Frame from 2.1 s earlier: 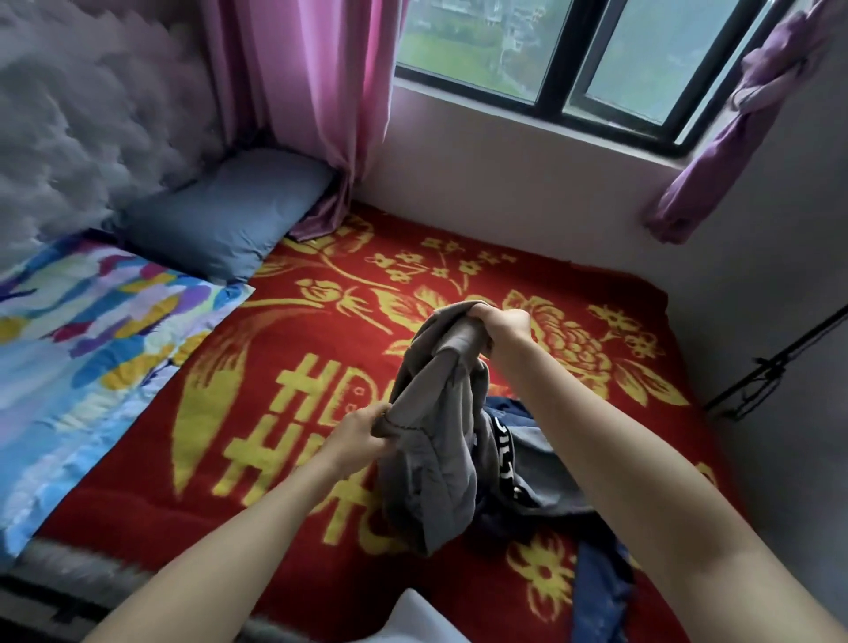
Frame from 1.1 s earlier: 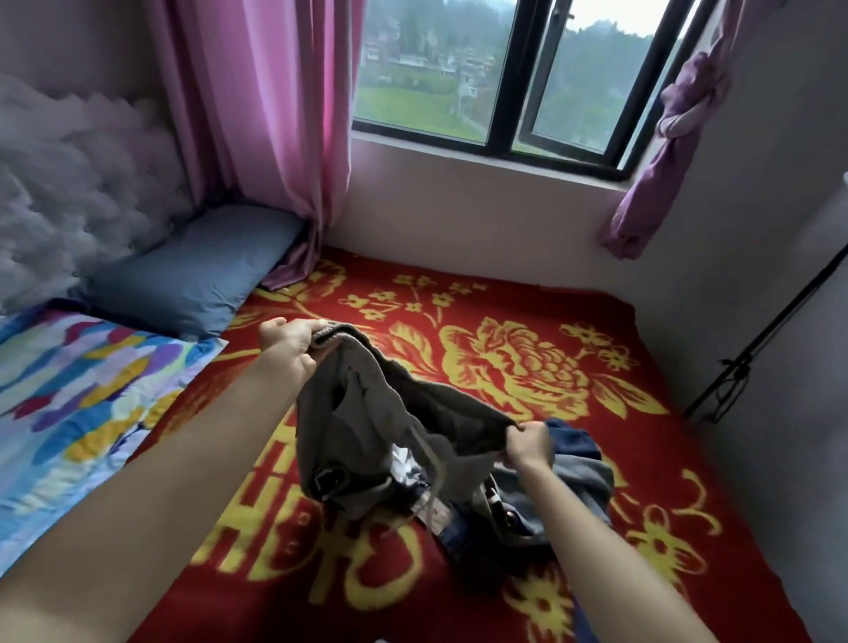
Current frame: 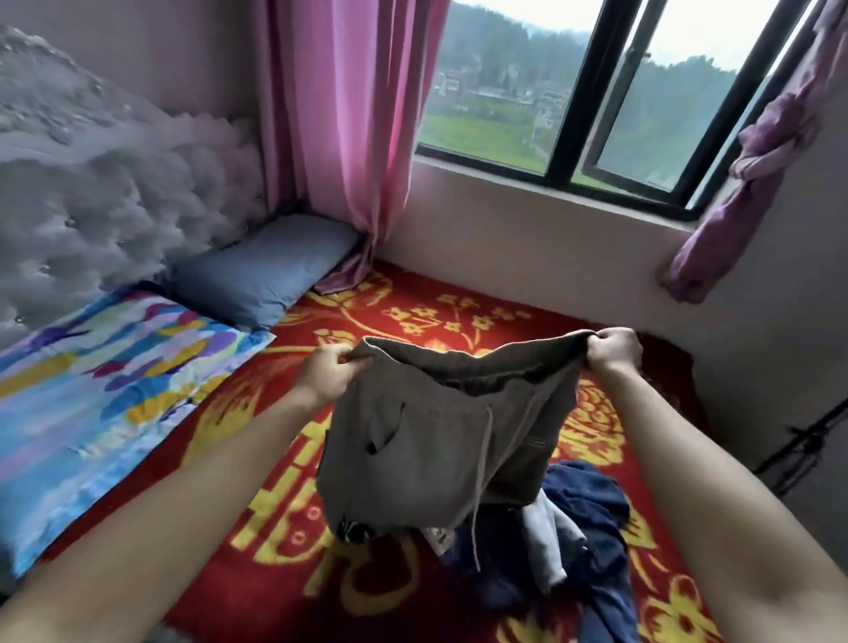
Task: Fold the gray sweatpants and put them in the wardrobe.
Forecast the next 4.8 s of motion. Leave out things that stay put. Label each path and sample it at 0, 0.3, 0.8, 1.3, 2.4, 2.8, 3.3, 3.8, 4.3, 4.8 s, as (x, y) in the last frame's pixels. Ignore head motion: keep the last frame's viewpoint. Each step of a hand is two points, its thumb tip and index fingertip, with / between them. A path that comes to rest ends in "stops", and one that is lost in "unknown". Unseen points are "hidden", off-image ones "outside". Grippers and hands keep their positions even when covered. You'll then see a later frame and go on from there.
gray sweatpants: (444, 444) (411, 452) (233, 395) (162, 414) (231, 440) (248, 414) (229, 418) (236, 415) (258, 392) (249, 416)
left hand: (373, 360)/(363, 369) (315, 388)/(315, 381) (95, 356)/(86, 361) (74, 443)/(61, 441) (250, 485)/(270, 453) (288, 405)/(287, 408) (251, 452)/(271, 418) (287, 425)/(291, 398) (271, 378)/(280, 372) (283, 398)/(287, 374)
right hand: (592, 347)/(583, 352) (522, 341)/(514, 334) (281, 239)/(278, 233) (234, 394)/(250, 395) (381, 493)/(379, 492) (437, 384)/(444, 387) (392, 441)/(406, 422) (404, 427)/(403, 422) (400, 389)/(404, 392) (423, 410)/(446, 412)

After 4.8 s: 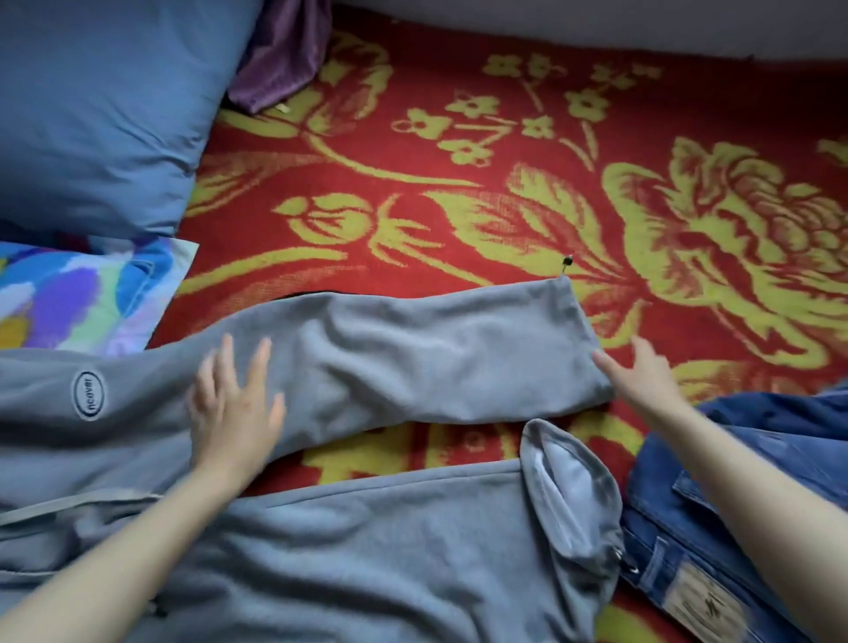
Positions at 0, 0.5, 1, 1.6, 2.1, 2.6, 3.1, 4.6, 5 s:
gray sweatpants: (219, 497) (205, 488) (202, 523) (213, 555) (212, 571) (220, 595) (181, 599) (167, 498) (161, 578)
left hand: (277, 405)/(262, 347) (251, 484)/(293, 432) outside/(323, 632) outside outside outside outside outside outside
right hand: (594, 351)/(632, 336) (647, 381)/(657, 381) (582, 613)/(603, 590) outside outside outside/(731, 642) (441, 536)/(462, 497) (402, 413)/(392, 393) (371, 515)/(359, 434)

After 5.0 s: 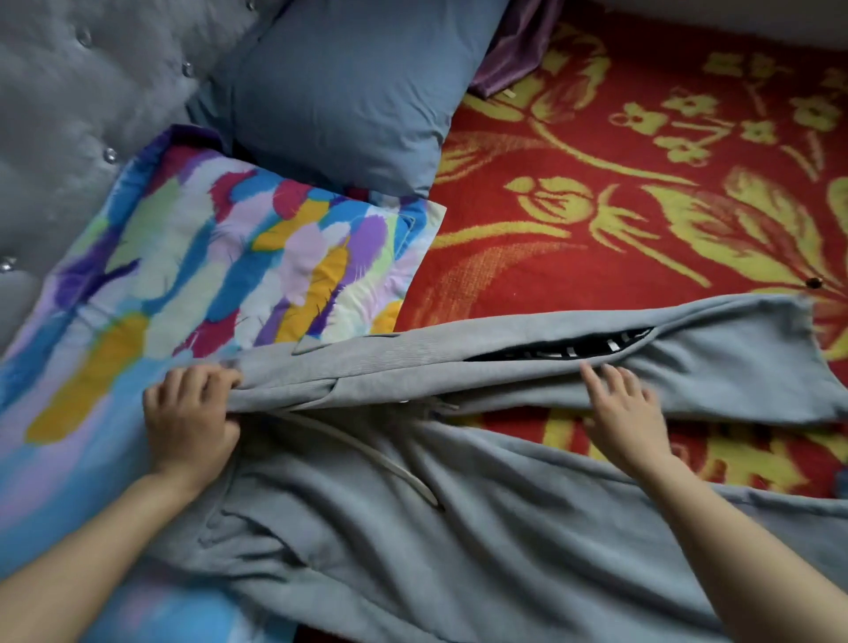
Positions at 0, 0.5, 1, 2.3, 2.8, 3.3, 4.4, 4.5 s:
gray sweatpants: (470, 457) (472, 513) (502, 537) (512, 545) (524, 561) (537, 564) (491, 588) (471, 578)
left hand: (224, 417)/(234, 377) (124, 591)/(145, 553) (189, 637)/(206, 574) outside outside outside outside/(506, 617) outside/(507, 615)
right hand: (606, 455)/(594, 389) (556, 455)/(553, 458) outside (757, 539)/(777, 522) outside outside outside outside/(697, 619)

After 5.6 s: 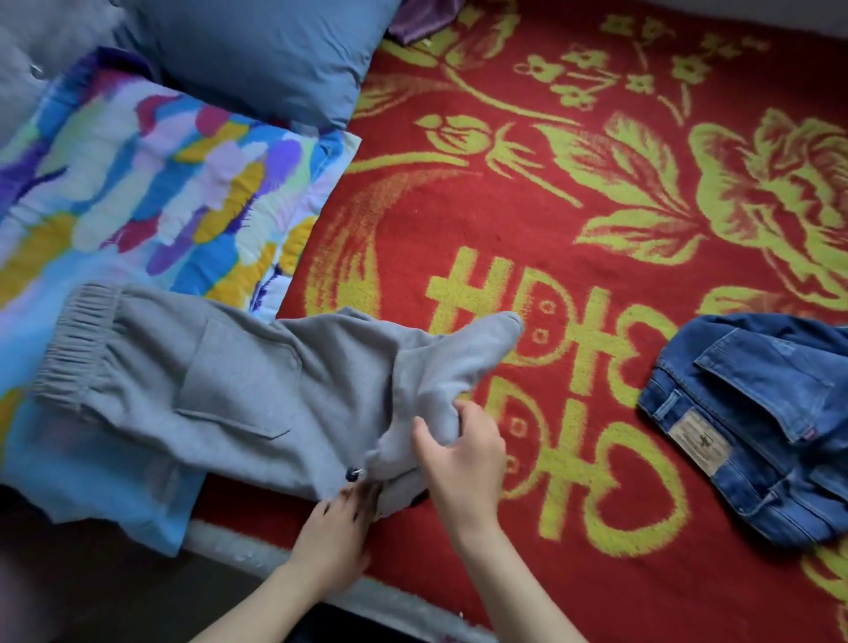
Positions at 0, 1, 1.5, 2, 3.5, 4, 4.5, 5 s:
gray sweatpants: (285, 398) (265, 398) (190, 390) (212, 399) (61, 585) hidden hidden hidden
left hand: (359, 574)/(377, 503) (240, 572)/(241, 462) (226, 573)/(235, 556) (188, 480)/(203, 439) (10, 622)/(1, 540) unknown
right hand: (421, 419)/(438, 422) (352, 439)/(358, 428) (126, 470)/(163, 426) (295, 498)/(274, 450) (84, 488)/(38, 518) unknown

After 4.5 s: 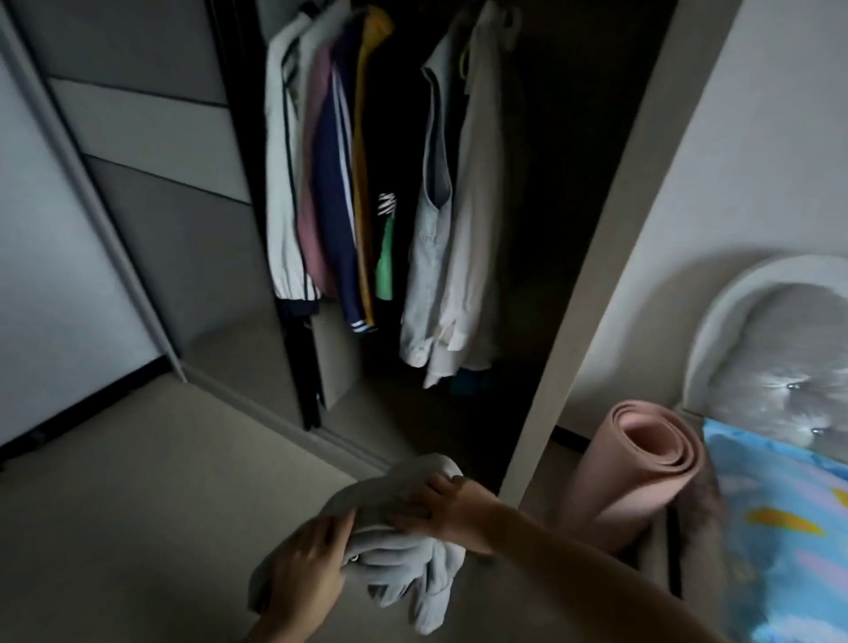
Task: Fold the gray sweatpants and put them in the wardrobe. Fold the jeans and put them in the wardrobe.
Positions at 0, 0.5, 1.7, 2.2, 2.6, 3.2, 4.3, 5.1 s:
gray sweatpants: (382, 537) (349, 484) (458, 460) (464, 461) (475, 456) (465, 452) hidden hidden
left hand: (336, 559)/(351, 514) (312, 488)/(326, 460) (427, 495)/(438, 466) (430, 472)/(445, 464) (447, 469)/(458, 460) (425, 471)/(439, 455) (600, 620)/(634, 606) outside
right hand: (445, 540)/(400, 531) (403, 499)/(364, 474) (477, 493)/(477, 479) (469, 498)/(472, 479) (476, 497)/(481, 482) (465, 484)/(466, 472) outside unknown

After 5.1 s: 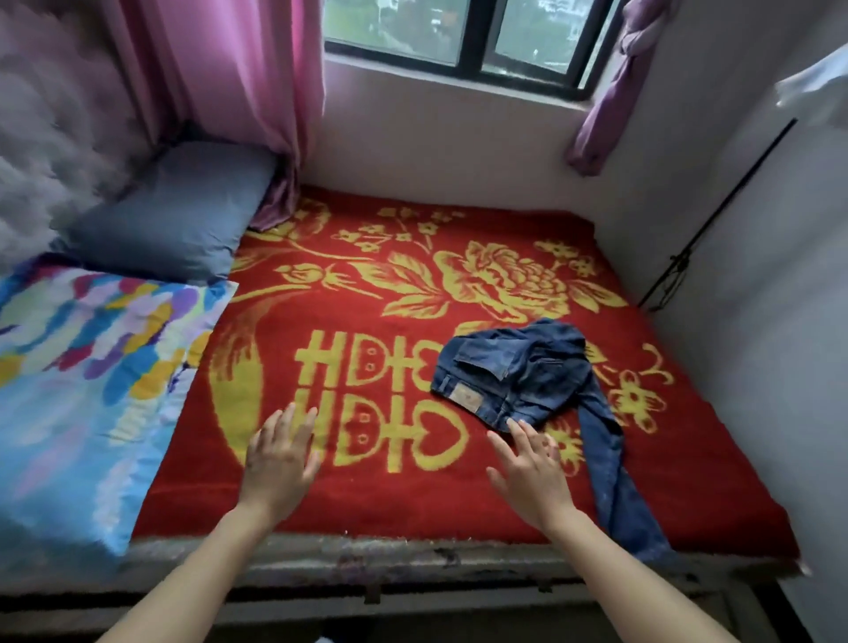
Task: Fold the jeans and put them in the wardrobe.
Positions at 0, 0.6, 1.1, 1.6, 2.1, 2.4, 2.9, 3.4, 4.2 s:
blue jeans: (533, 378) (533, 378) (533, 378) (533, 378) (527, 370) (533, 362) (550, 350) (564, 315) (548, 327)
left hand: (307, 487)/(307, 431) (366, 442)/(372, 400) (438, 410)/(437, 377) (419, 404)/(419, 379) (424, 431)/(428, 404) (440, 441)/(446, 410) (477, 381)/(479, 340) (521, 378)/(526, 297) (446, 343)/(466, 307)
right hand: (494, 501)/(497, 455) (504, 495)/(517, 459) (534, 438)/(538, 412) (507, 406)/(518, 392) (521, 421)/(515, 406) (530, 408)/(524, 405) (575, 332)/(562, 323) (597, 182)/(607, 170) (608, 234)/(611, 221)

